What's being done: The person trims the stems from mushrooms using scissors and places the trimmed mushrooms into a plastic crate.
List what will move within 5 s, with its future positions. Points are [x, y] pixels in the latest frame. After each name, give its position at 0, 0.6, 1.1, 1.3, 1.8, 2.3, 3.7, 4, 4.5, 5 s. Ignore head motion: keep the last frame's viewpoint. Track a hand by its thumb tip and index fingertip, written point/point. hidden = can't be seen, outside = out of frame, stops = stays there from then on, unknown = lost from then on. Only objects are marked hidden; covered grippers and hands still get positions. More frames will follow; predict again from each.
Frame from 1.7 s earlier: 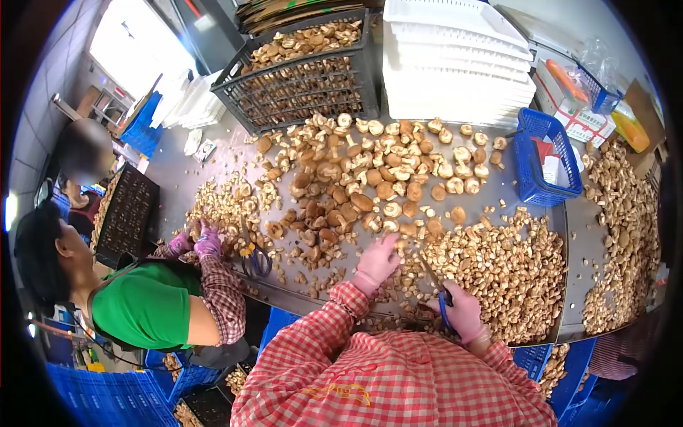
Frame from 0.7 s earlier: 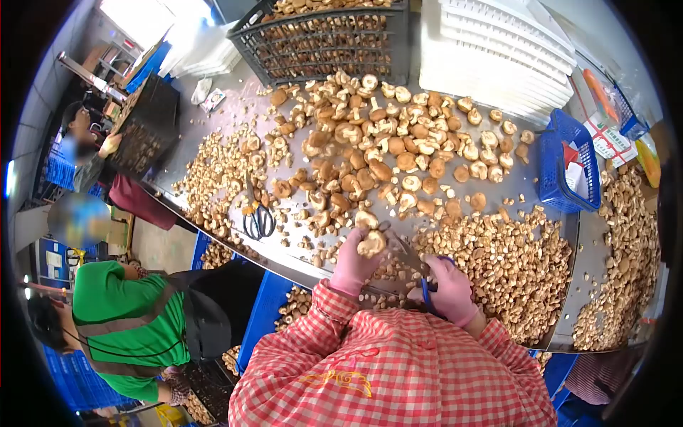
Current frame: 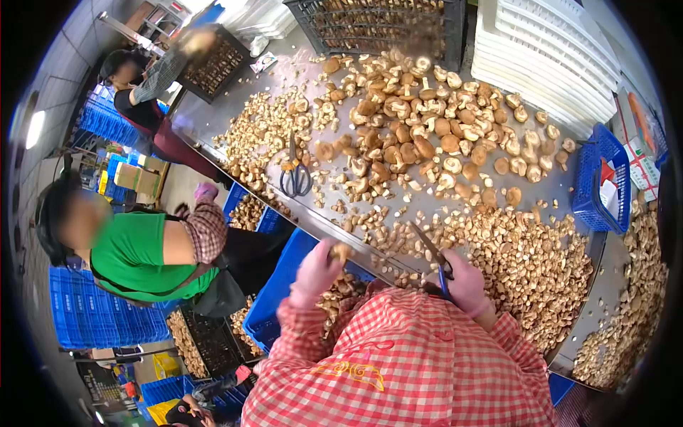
blue-handled scissors: [442, 264] [446, 265] [484, 248] [518, 243] [517, 237] [518, 232] [524, 241] [526, 232] [524, 228] [521, 229]
brown shiitake mushroom: [326, 152] [339, 139] [334, 133] [351, 115] hidden hidden hidden hidden hidden hidden
small cream mushroom: [541, 117] [541, 117] [541, 117] [541, 117] [541, 117] [541, 117] [541, 117] [541, 117] [541, 117] [549, 135]
cluster of shiitake mushrooms: [527, 154] [527, 154] [527, 154] [527, 154] [527, 154] [527, 154] [539, 158] [533, 166] [545, 165] [544, 171]
left hand: [342, 263]/[339, 248] [343, 150]/[334, 136] [348, 138]/[331, 135] [358, 120]/[343, 107] [471, 7]/outside [528, 122]/[522, 116] [547, 145]/[550, 127] [571, 158]/[567, 137] [547, 152]/[545, 149] [557, 147]/[554, 133]
right hand: [428, 279]/[440, 254] [436, 282]/[449, 259] [470, 258]/[488, 243] [504, 247]/[522, 238] [510, 242]/[524, 232] [510, 241]/[526, 230] stops

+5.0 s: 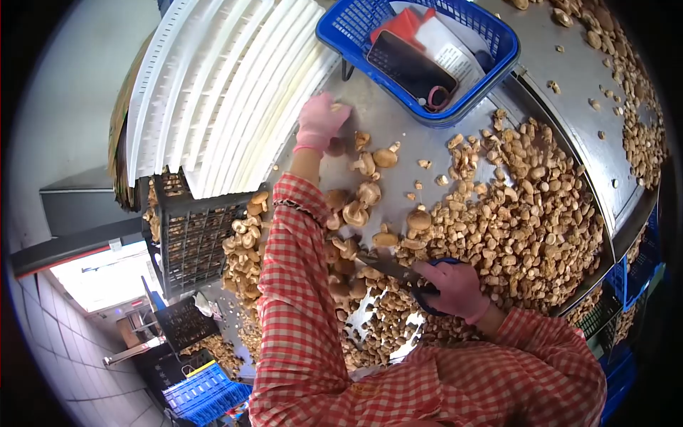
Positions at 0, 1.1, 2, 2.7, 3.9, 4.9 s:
blue-handled scissors: [412, 279] [429, 268] [412, 246] [334, 348] [379, 364] [366, 361]
cluster of shiitake mushrooms: [363, 187] [347, 201] [356, 284] hidden hidden hidden
brown shiitake mushroom: hidden hidden hidden [317, 370] [353, 381] hidden
left hand: [351, 109]/[334, 101] [384, 183]/[376, 161] [347, 257]/[353, 241] [323, 372]/[310, 367] [342, 384]/[340, 374] [339, 389]/[341, 371]
right hand: [417, 292]/[416, 268] [421, 286]/[426, 254] [402, 269]/[406, 235] [344, 360]/[328, 338] [392, 375]/[372, 358] [380, 368]/[360, 356]

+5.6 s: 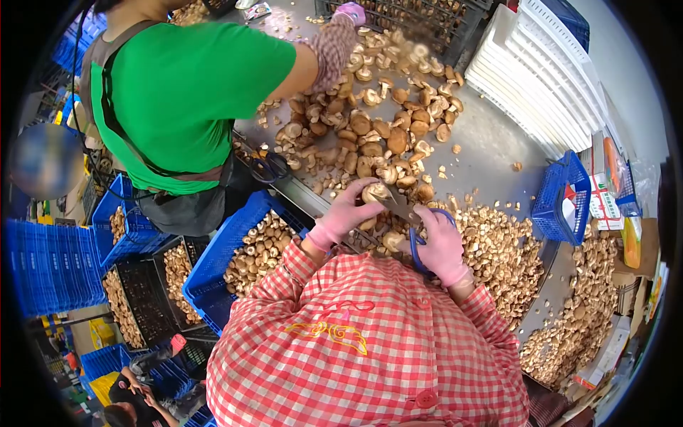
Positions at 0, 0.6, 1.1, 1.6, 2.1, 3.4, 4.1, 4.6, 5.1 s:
blue-handled scissors: [412, 219] [404, 227] [398, 234] [409, 207] [412, 222] [393, 226] [412, 186] [401, 214] [412, 211]
handful of brown and cream mushrooms: [371, 199] [351, 196] [350, 198] hidden hidden hidden hidden hidden hidden
left hand: [382, 205]/[380, 182] [330, 169]/[360, 175] [331, 174]/[352, 177] [297, 227]/[287, 201] [354, 197]/[358, 178] [358, 204]/[359, 196] [369, 182]/[364, 145] [345, 157]/[356, 148] [351, 179]/[373, 173]
right hand: [399, 243]/[417, 207] [391, 252]/[408, 215] [386, 252]/[398, 221] [405, 226]/[418, 202] [404, 239]/[418, 216] [382, 243]/[395, 216] [423, 192]/[421, 177] [390, 233]/[405, 202] [396, 235]/[416, 201]

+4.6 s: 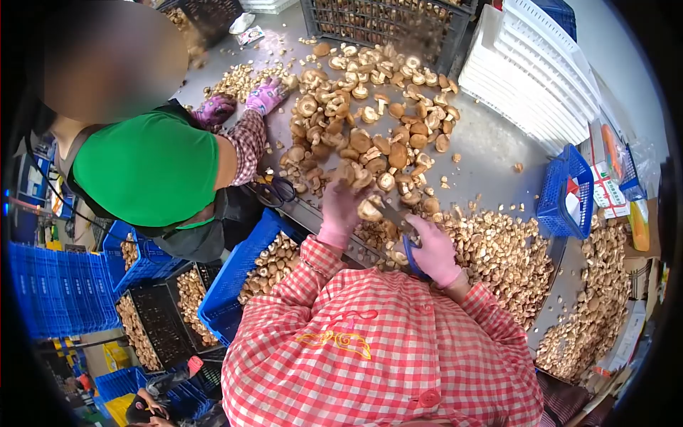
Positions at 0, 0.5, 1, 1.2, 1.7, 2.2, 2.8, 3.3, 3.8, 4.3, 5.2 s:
blue-handled scissors: [406, 228] [416, 224] [408, 230] [427, 229] [440, 238] [432, 244] [442, 217] [438, 212] [438, 213] [455, 236] [451, 239]
handful of large mushrooms: [366, 203] [367, 209] [369, 222] [311, 240] hidden hidden hidden hidden hidden hidden hidden
large brown mushroom: hidden hidden hidden hidden hidden hidden hidden [392, 197] [360, 103] hidden hidden
left hand: [348, 178]/[358, 168] [355, 198]/[376, 191] [361, 218]/[379, 205] [305, 253]/[324, 220] [394, 239]/[396, 212] [374, 205]/[381, 199] [400, 204]/[401, 175] [393, 205]/[392, 194] [387, 84]/[363, 54] [453, 119]/[453, 105] [371, 192]/[375, 179]
right hand: [396, 247]/[409, 217] [403, 249]/[419, 215] [399, 250]/[411, 222] [417, 246]/[429, 222] [429, 248]/[443, 229] [422, 257]/[435, 237] [434, 236]/[451, 216] [428, 231]/[447, 214] [440, 221]/[447, 215] [448, 246]/[456, 239] [438, 254]/[453, 234]

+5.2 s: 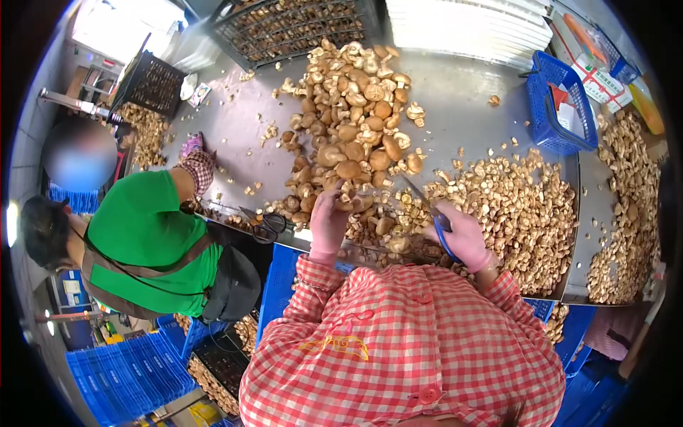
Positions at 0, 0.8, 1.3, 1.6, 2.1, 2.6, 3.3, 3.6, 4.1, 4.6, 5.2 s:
blue-handled scissors: [434, 213] [430, 220] [429, 218] [414, 217] [396, 213] [398, 201] [390, 220] [394, 222] [388, 219] [387, 222] [385, 229]
handful of brown and cream mushrooms: [346, 201] [345, 194] [374, 167] [372, 184] [357, 181] hidden hidden hidden hidden hidden hidden
handful of brown mushrooms: hidden hidden hidden hidden hidden hidden hidden [335, 174] [332, 201] [337, 207] [335, 223]
left hand: [336, 200]/[339, 184] [350, 198]/[339, 173] [368, 176]/[365, 159] [363, 185]/[366, 170] [350, 189]/[349, 175] [273, 271]/[274, 251] [324, 193]/[328, 185] [330, 195]/[339, 172] [333, 203]/[324, 186] [341, 214]/[324, 198] [332, 233]/[327, 194]
right hand: [424, 234]/[436, 207] [415, 237]/[425, 213] [414, 241]/[427, 208] [404, 244]/[416, 204] [379, 231]/[386, 201] [399, 217]/[404, 191] [381, 239]/[388, 212] [388, 239]/[394, 214] [385, 248]/[389, 209] [386, 243]/[388, 210] [381, 254]/[383, 216]

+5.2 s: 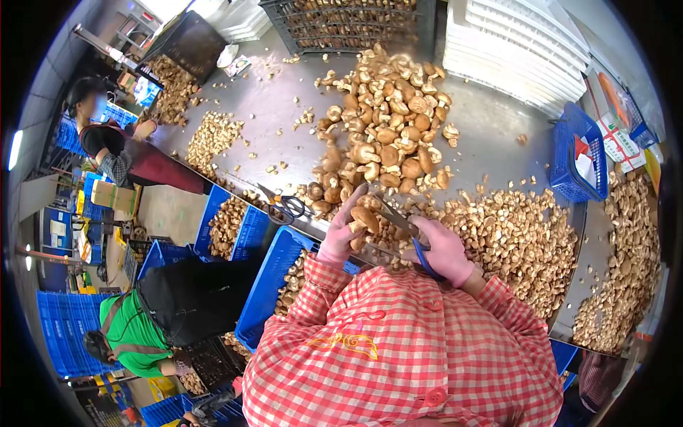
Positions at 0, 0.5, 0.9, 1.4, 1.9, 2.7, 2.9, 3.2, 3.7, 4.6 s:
blue-handled scissors: [412, 232] [413, 225] [439, 156] [413, 217] [442, 221] [432, 206] [419, 192] [433, 230] [426, 244] [454, 237]
brown shiitake mushroom: hidden hidden hidden [368, 199] [382, 181] [319, 250] hidden hidden hidden hidden
left hand: [362, 225]/[361, 187] [368, 231]/[365, 197] [298, 273]/[296, 243] [377, 197]/[365, 175] [390, 193]/[392, 182] [326, 262]/[322, 249] [302, 259]/[297, 231] [367, 210]/[359, 188] [387, 211]/[390, 195] [411, 200]/[410, 180]
right hand: [403, 255]/[412, 219] [405, 246]/[415, 219] [433, 173]/[446, 148] [402, 234]/[414, 210] [430, 237]/[445, 218] [422, 224]/[438, 208] [410, 207]/[428, 201] [415, 236]/[426, 229] [412, 254]/[419, 246] [439, 246]/[447, 227]

